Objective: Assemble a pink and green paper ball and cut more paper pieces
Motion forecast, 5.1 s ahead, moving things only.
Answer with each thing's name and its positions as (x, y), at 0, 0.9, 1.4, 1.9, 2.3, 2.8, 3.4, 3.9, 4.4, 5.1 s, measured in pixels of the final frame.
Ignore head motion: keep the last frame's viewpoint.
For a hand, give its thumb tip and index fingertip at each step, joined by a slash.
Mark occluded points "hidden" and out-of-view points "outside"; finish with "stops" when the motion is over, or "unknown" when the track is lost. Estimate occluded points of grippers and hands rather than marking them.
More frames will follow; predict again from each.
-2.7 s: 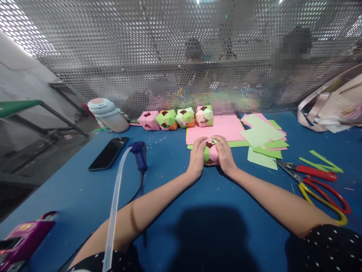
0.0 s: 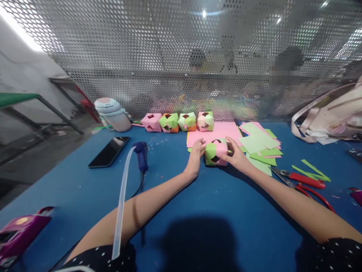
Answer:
pink and green paper ball: (217, 152) (223, 121) (222, 121) (225, 120) (219, 105) (172, 107) (164, 107) stops
left hand: (199, 143)/(204, 139) (206, 145)/(210, 143) (207, 145)/(211, 144) (207, 145)/(212, 144) (212, 148)/(213, 145) (213, 154)/(217, 150) (214, 154)/(217, 144) (214, 155)/(218, 145) (213, 155)/(217, 152) (213, 157)/(217, 156)
right hand: (219, 156)/(225, 136) (225, 123)/(230, 109) (222, 120)/(225, 112) (226, 117)/(226, 114) (217, 108)/(223, 98) (169, 111)/(178, 97) (162, 113)/(171, 94) (161, 113)/(170, 95) (179, 106)/(185, 92) (248, 167)/(243, 155)

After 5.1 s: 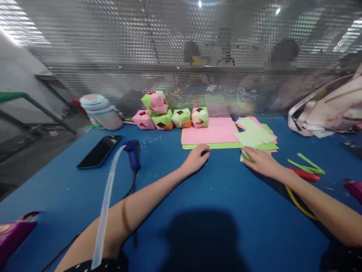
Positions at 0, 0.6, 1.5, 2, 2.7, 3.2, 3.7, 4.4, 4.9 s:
pale green paper square: (250, 138) (249, 140) (224, 158) (225, 160) (232, 165) (231, 165) (232, 166) (219, 156) (231, 170)
bright green paper square: hidden hidden (254, 148) (248, 156) (259, 155) (259, 155) (259, 155) (252, 167) (244, 165)
pale green paper square: (245, 157) (245, 157) (245, 157) (245, 157) (245, 157) (245, 157) (245, 157) (248, 150) (250, 149)
left hand: (208, 154)/(212, 152) (209, 156)/(212, 155) (215, 157)/(215, 153) (217, 157)/(219, 152) (224, 161)/(222, 155) (222, 162)/(222, 156) (222, 162)/(223, 158) (211, 152)/(211, 144) (223, 162)/(222, 162)
right hand: (243, 162)/(238, 150) (246, 147)/(246, 145) (258, 157)/(257, 155) (249, 163)/(248, 167) (254, 139)/(258, 133) (257, 132)/(259, 128) unknown

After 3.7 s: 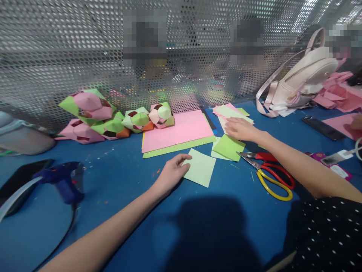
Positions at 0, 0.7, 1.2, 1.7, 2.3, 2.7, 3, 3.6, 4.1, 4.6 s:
pale green paper square: (200, 168) (184, 159) (196, 174) (209, 191) (194, 178) (179, 173) (181, 172) (182, 175) (182, 172) (179, 159)
bright green paper square: (229, 147) (224, 162) (215, 161) (215, 169) (197, 160) (179, 153) (181, 154) (181, 157) (179, 159) (176, 160)
pale green paper square: (217, 150) (219, 144) (219, 143) (220, 148) (222, 149) (222, 148) (223, 148) (205, 146) (184, 167) (179, 161)
left hand: (190, 164)/(192, 159) (175, 156)/(175, 145) (189, 165)/(190, 165) (201, 174)/(204, 172) (188, 167)/(192, 150) (175, 165)/(175, 151) (176, 166)/(176, 157) (178, 164)/(179, 160) (178, 165)/(177, 154) (174, 166)/(172, 152)

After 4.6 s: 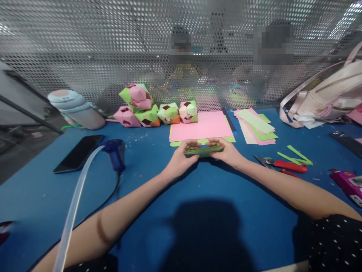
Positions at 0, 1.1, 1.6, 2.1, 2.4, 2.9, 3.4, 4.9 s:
pale green paper square: (203, 151) (198, 148) (189, 136) (177, 132) stops
pale green paper square: (203, 152) (198, 148) (189, 136) (177, 132) stops
left hand: (198, 155)/(198, 144) (195, 151)/(195, 144) (185, 142)/(184, 132) (172, 137)/(168, 122) (171, 136)/(168, 122) (171, 133)/(170, 124) (171, 131)/(169, 124) (187, 138)/(190, 137)
right hand: (211, 154)/(208, 141) (209, 145)/(208, 127) (201, 138)/(201, 129) (186, 132)/(183, 122) (186, 131)/(183, 124) (205, 122)/(206, 119) (260, 117)/(263, 115) (251, 125)/(257, 124)

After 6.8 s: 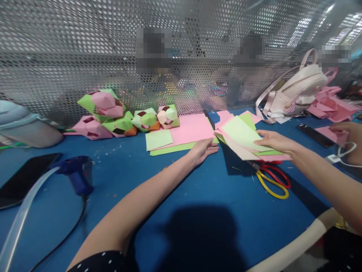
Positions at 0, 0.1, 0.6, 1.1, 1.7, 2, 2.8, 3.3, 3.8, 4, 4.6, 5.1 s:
stack of long green and pink paper strips: (246, 138) (245, 143) (245, 174) (249, 187) (213, 160) (210, 166) (209, 169) (213, 172) (187, 160) (184, 158) (192, 156) (193, 156)
small pink paper square: (221, 136) (218, 136) (201, 142) (202, 135) stops
left hand: (214, 138)/(215, 141) (212, 136)/(215, 140) (199, 139)/(197, 135) unknown
right hand: (252, 143)/(248, 136) (250, 148)/(245, 140) (247, 171)/(239, 160) (252, 179)/(241, 166) (221, 157)/(210, 146) (202, 145)/(201, 147) (208, 130)/(207, 126) (216, 167)/(208, 156) (208, 149)/(195, 154) (207, 147)/(193, 152) (212, 150)/(200, 139) (225, 156)/(220, 145)

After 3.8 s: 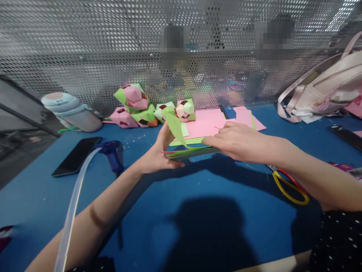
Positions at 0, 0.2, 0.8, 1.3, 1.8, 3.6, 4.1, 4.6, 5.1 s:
bunch of pink, green and orange paper pieces: (245, 117) (245, 117) (245, 117) (245, 117) (245, 117) hidden (248, 119) (235, 125) (202, 139)
left hand: (186, 166)/(176, 118) (183, 162)/(167, 116) (187, 156)/(187, 146) (187, 154)/(187, 149) (189, 160)/(190, 146) (189, 152)/(187, 150) (188, 153)/(187, 151) (189, 155)/(189, 153) (189, 152)/(185, 148)
right hand: (224, 143)/(210, 147) (222, 141)/(208, 145) (226, 145)/(215, 134) (240, 153)/(234, 141) (236, 153)/(231, 137) unknown

